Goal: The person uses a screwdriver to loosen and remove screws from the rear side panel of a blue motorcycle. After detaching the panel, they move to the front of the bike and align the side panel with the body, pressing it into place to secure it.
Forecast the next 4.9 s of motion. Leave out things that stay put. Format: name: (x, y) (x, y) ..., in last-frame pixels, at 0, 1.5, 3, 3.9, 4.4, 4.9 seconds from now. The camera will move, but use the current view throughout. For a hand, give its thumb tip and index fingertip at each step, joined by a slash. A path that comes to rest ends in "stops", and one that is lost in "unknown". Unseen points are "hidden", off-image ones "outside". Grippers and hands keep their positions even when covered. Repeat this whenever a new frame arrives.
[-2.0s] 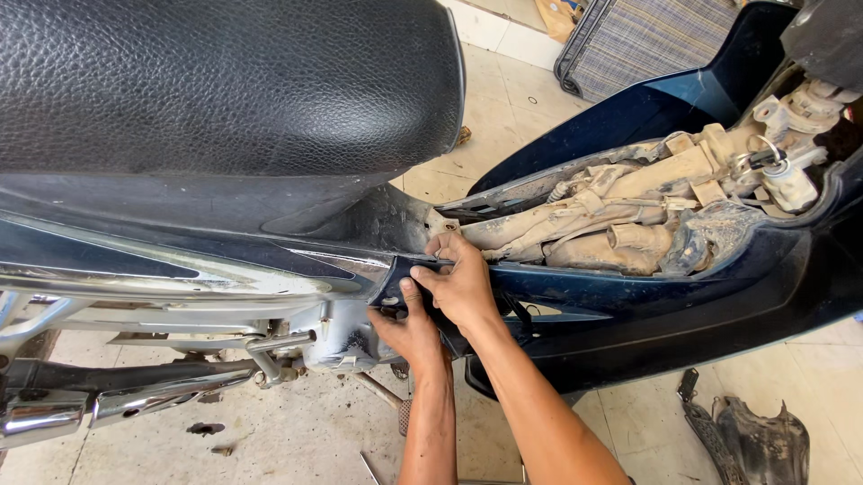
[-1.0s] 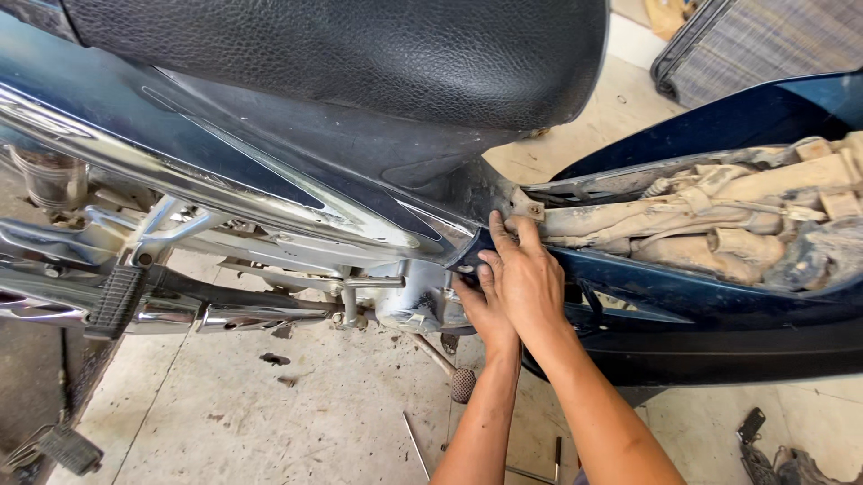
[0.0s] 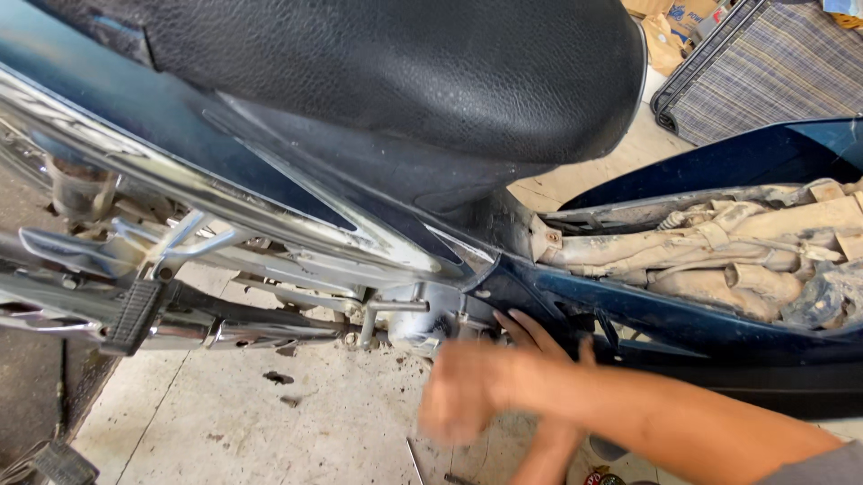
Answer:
dark blue motorcycle side fairing panel: (708, 353) (719, 377) (755, 397) (753, 383) (744, 382) (738, 376)
left hand: (589, 343)/(511, 316) (499, 299)/(482, 304) (510, 297)/(461, 306) (512, 291)/(463, 299) (530, 289)/(460, 311) (521, 288)/(461, 309)
right hand: (476, 425)/(495, 429) (523, 313)/(548, 282) (547, 284)/(569, 275) (522, 272)/(548, 275) (522, 287)/(543, 288) (531, 289)/(554, 292)

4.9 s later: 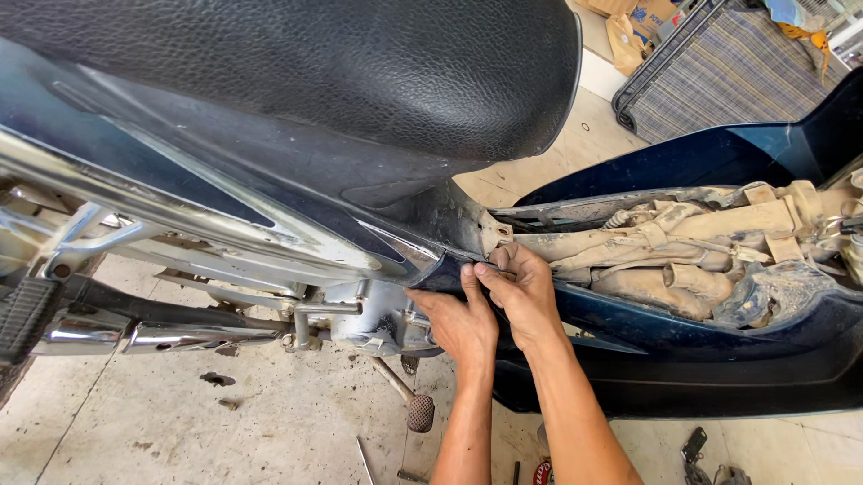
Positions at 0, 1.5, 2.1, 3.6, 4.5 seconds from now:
dark blue motorcycle side fairing panel: (667, 353) (676, 358) (664, 355) (657, 350) (650, 353)
left hand: (468, 273)/(408, 296) (452, 263)/(403, 291) (454, 265)/(415, 299) (423, 282)/(411, 293) (419, 272)/(404, 282)
right hand: (477, 274)/(499, 276) (482, 282)/(489, 273) (479, 282)/(484, 268) (481, 296)/(495, 304) (476, 291)/(489, 301)

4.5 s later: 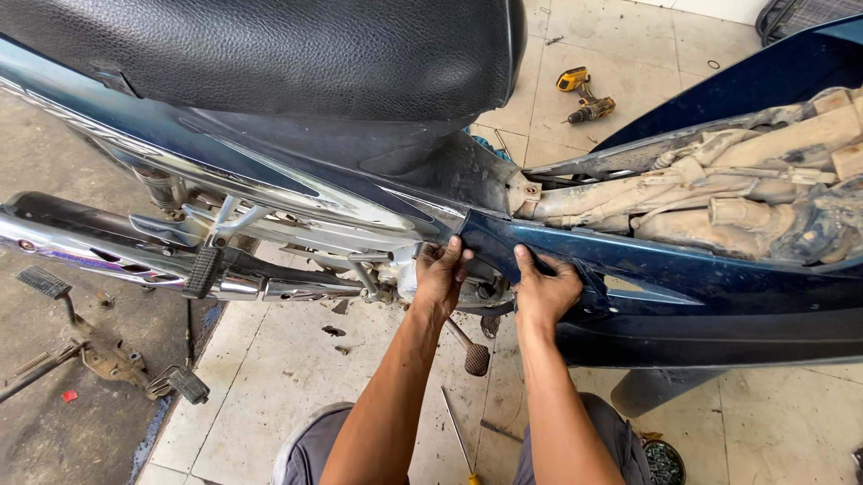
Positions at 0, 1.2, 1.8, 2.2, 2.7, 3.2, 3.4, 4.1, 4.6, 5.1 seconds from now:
dark blue motorcycle side fairing panel: (708, 310) (737, 300) (746, 304) (739, 299) (748, 309) (741, 303) (742, 302) (742, 300) (745, 299) (751, 302)
right hand: (515, 254)/(531, 262) (524, 258)/(540, 266) (520, 256)/(537, 264) (520, 253)/(536, 262) (518, 267)/(537, 267) (509, 254)/(510, 248) (497, 224)/(504, 220) (487, 217)/(507, 207) (482, 227)/(510, 209) (487, 227)/(507, 207)

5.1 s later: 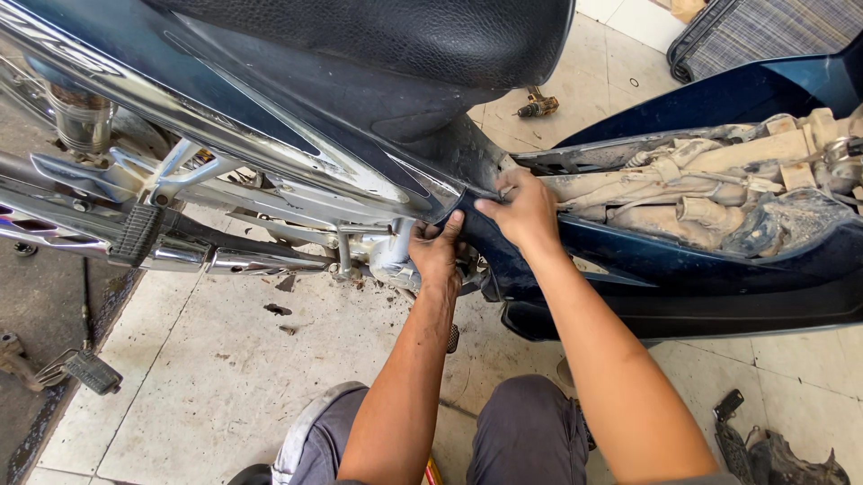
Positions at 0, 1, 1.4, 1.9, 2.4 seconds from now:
left hand: (462, 211)/(440, 224) (448, 341)/(456, 346) (432, 369)/(435, 348) (440, 376)/(442, 359) (455, 279)/(466, 264)
right hand: (480, 203)/(499, 184) (423, 176)/(464, 130) (389, 304)/(414, 315) (411, 314)/(432, 306) (521, 175)/(531, 207)

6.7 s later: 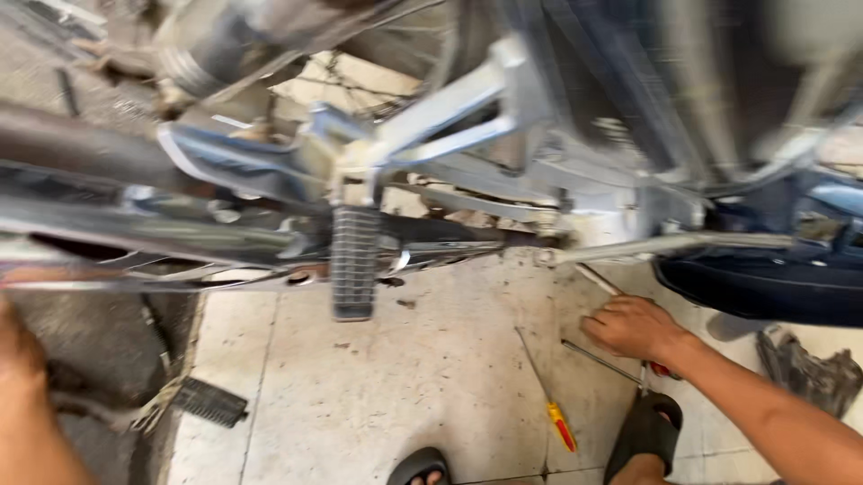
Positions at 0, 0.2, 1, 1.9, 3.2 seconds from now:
yellow and red screwdriver: (549, 399) (549, 399) (598, 388) (665, 380) (672, 356)
small metal screw: hidden hidden hidden (702, 244) (686, 184)
right hand: (593, 332)/(601, 335) (543, 357)/(539, 352) (606, 433)/(586, 387) (661, 430)/(661, 394) (671, 425)/(664, 385)

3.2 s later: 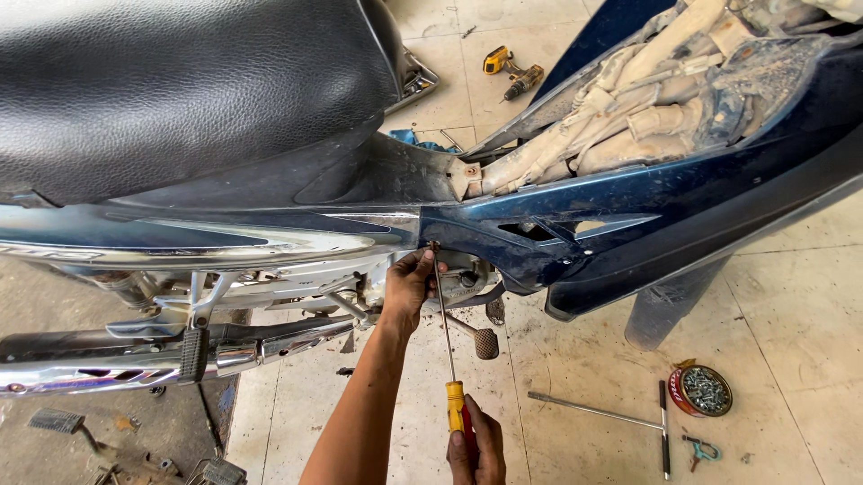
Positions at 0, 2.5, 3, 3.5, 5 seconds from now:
left hand: (433, 258)/(440, 260) (452, 305)/(444, 300) (456, 293)/(444, 306) (441, 288)/(443, 290) (448, 299)/(445, 302)
right hand: (460, 439)/(470, 406) (464, 425)/(463, 434) (477, 430)/(445, 423) (454, 432)/(434, 416) unknown

